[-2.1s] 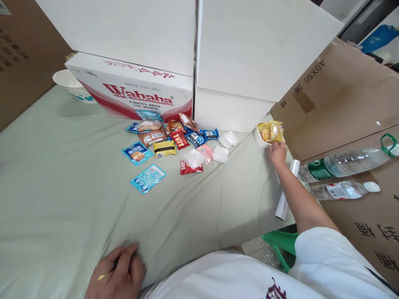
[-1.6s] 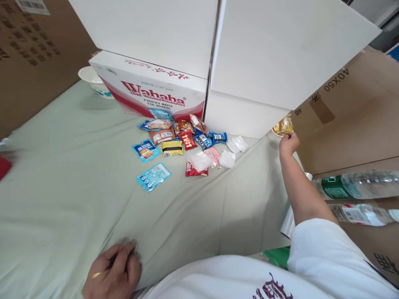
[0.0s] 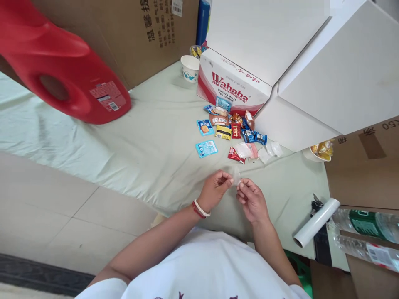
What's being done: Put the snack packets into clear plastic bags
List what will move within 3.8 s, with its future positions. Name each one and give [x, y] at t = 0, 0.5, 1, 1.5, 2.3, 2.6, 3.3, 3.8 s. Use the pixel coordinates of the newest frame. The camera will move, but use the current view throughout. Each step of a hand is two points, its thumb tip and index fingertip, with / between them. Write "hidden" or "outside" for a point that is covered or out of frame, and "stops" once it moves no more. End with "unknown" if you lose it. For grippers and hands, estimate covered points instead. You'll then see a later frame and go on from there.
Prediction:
clear plastic bag: [235, 177] [238, 180] [226, 174] [240, 186] [216, 183] [227, 186] [218, 189] [234, 197]
left hand: [236, 180]/[232, 182] [229, 182]/[224, 188] [211, 175]/[207, 183] [187, 177]/[186, 180] [221, 179]/[218, 182] [227, 184]/[226, 189] [215, 171]/[215, 172] [221, 188]/[214, 189]
right hand: [240, 184]/[240, 185] [254, 178]/[253, 182] [255, 181]/[255, 184] [267, 185]/[270, 187] [241, 209]/[239, 211] [248, 188]/[237, 189] [239, 179]/[234, 184] [256, 180]/[241, 183]

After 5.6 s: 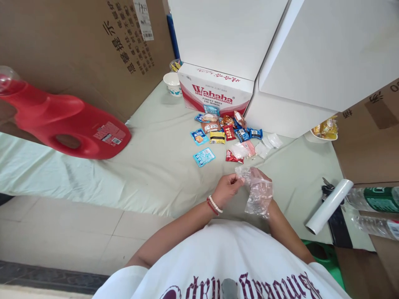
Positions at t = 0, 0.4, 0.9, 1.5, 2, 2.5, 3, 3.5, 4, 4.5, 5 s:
clear plastic bag: [256, 191] [235, 190] [229, 191] [229, 186] [224, 180] [225, 184] [225, 189] [221, 189] [222, 190] [219, 192] [220, 181]
dark blue snack packets: [249, 134] [249, 134] [249, 134] [249, 134] [249, 134] [249, 134] [249, 134] [252, 131] [253, 142] [217, 185] [217, 185]
left hand: [248, 179]/[238, 187] [213, 179]/[210, 183] [202, 171]/[201, 175] [206, 167]/[206, 172] [204, 173]/[199, 178] [204, 190]/[209, 178] [196, 200]/[202, 186] [194, 196]/[200, 182] [194, 199]/[198, 185] [189, 222]/[193, 215] [191, 179]/[192, 182]

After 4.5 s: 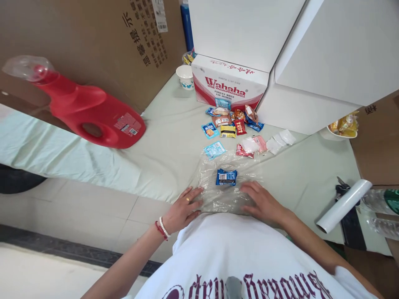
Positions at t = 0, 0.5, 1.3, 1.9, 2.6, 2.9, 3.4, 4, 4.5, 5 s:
clear plastic bag: [228, 184] [230, 174] [225, 175] [239, 175] [230, 174] [234, 172] [325, 151] [320, 132] [318, 136] [318, 136]
clear plastic bag: [273, 146] [273, 146] [273, 146] [273, 146] [273, 146] [273, 146] [273, 146] [273, 146] [279, 147] [249, 181]
dark blue snack packets: [226, 177] [226, 177] [226, 178] [228, 175] [228, 172] [233, 172] [325, 152] [320, 133] [318, 136] [318, 136]
left hand: [199, 211]/[203, 205] [202, 170]/[203, 173] [208, 166]/[208, 166] [226, 169]/[226, 173] [228, 175]/[226, 168] [234, 192]/[240, 176] [215, 181]/[213, 174] [198, 191]/[198, 189] [199, 191]/[199, 188] [254, 183]/[250, 185]
right hand: [240, 203]/[235, 188] [256, 175]/[253, 177] [228, 163]/[226, 164] [230, 185]/[221, 186] [236, 170]/[233, 172] [240, 172]/[235, 173] [325, 155]/[327, 156] [323, 134]/[323, 136] [278, 151]/[278, 155] [253, 178]/[254, 184]

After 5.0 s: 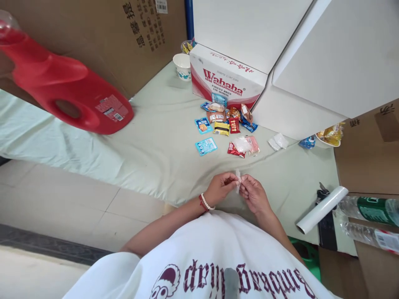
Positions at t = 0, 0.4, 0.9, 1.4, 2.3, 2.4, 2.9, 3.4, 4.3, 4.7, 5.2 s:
clear plastic bag: [238, 180] [236, 180] [233, 177] [231, 174] [239, 173] [237, 177] [235, 180] [234, 180] [228, 181] [222, 170] [220, 174]
left hand: [242, 183]/[239, 184] [236, 187]/[232, 186] [235, 187]/[230, 182] [225, 179]/[223, 172] [233, 181]/[233, 184] [232, 180]/[230, 184] [221, 173]/[218, 178] [226, 176]/[222, 182] [215, 173]/[211, 174] [194, 159]/[192, 160] [226, 181]/[222, 183]
right hand: [242, 177]/[242, 184] [240, 175]/[241, 181] [232, 181]/[234, 182] [237, 179]/[238, 178] [244, 176]/[246, 178] [244, 176]/[246, 178] [246, 175]/[247, 177] [248, 174]/[248, 171] [243, 181]/[243, 182] [243, 181]/[243, 188] [240, 182]/[239, 189]

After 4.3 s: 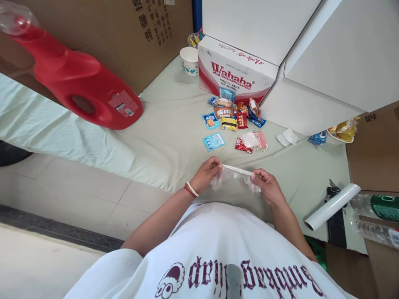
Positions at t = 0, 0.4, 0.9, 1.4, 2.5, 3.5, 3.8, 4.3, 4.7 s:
clear plastic bag: [236, 175] [231, 165] [228, 169] [224, 167] [227, 179] [225, 179] [232, 176] [232, 172] [234, 173]
left hand: [224, 168]/[220, 169] [203, 154]/[201, 154] [235, 175]/[230, 178] [234, 175]/[228, 179] [211, 185]/[207, 195] [201, 172]/[197, 176] [210, 174]/[204, 171] [213, 162]/[209, 167] [213, 162]/[213, 158]
right hand: [251, 176]/[252, 177] [251, 176]/[251, 183] [248, 177]/[247, 184] [241, 190]/[240, 186] [251, 186]/[250, 178] [259, 184]/[260, 186] [260, 177]/[259, 171] [253, 159]/[253, 162] [269, 164]/[267, 164]

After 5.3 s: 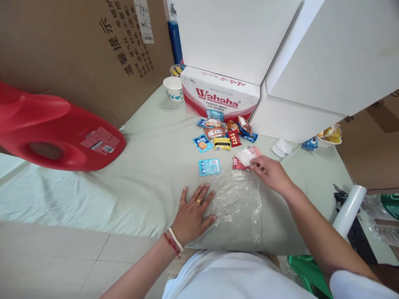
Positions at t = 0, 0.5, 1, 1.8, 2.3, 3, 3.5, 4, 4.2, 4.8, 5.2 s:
clear plastic bag: [236, 206] [233, 202] [232, 204] [231, 204] [233, 207] [230, 208] [228, 207] [230, 199] [230, 197] [226, 197] [222, 200]
yellow snack packet with black stripe: [222, 144] [231, 159] [210, 129] [226, 125] [240, 154] [223, 202] [226, 203] [226, 203] [226, 203] [223, 199] [217, 200]
left hand: [213, 213]/[215, 191] [214, 222]/[215, 198] [214, 221]/[215, 198] [212, 218]/[214, 199] [215, 222]/[213, 200] [207, 231]/[216, 221] [201, 223]/[207, 224] [206, 199]/[207, 200] [204, 191]/[200, 200] [207, 186]/[205, 185] [205, 195]/[204, 200]
right hand: [251, 167]/[247, 164] [231, 162]/[233, 154] [214, 138]/[208, 125] [229, 135]/[228, 126] [237, 171]/[234, 159] [225, 218]/[222, 193] [255, 241]/[251, 243] [253, 195]/[257, 201] [241, 180]/[240, 175] [228, 189]/[225, 187] [225, 211]/[211, 209]

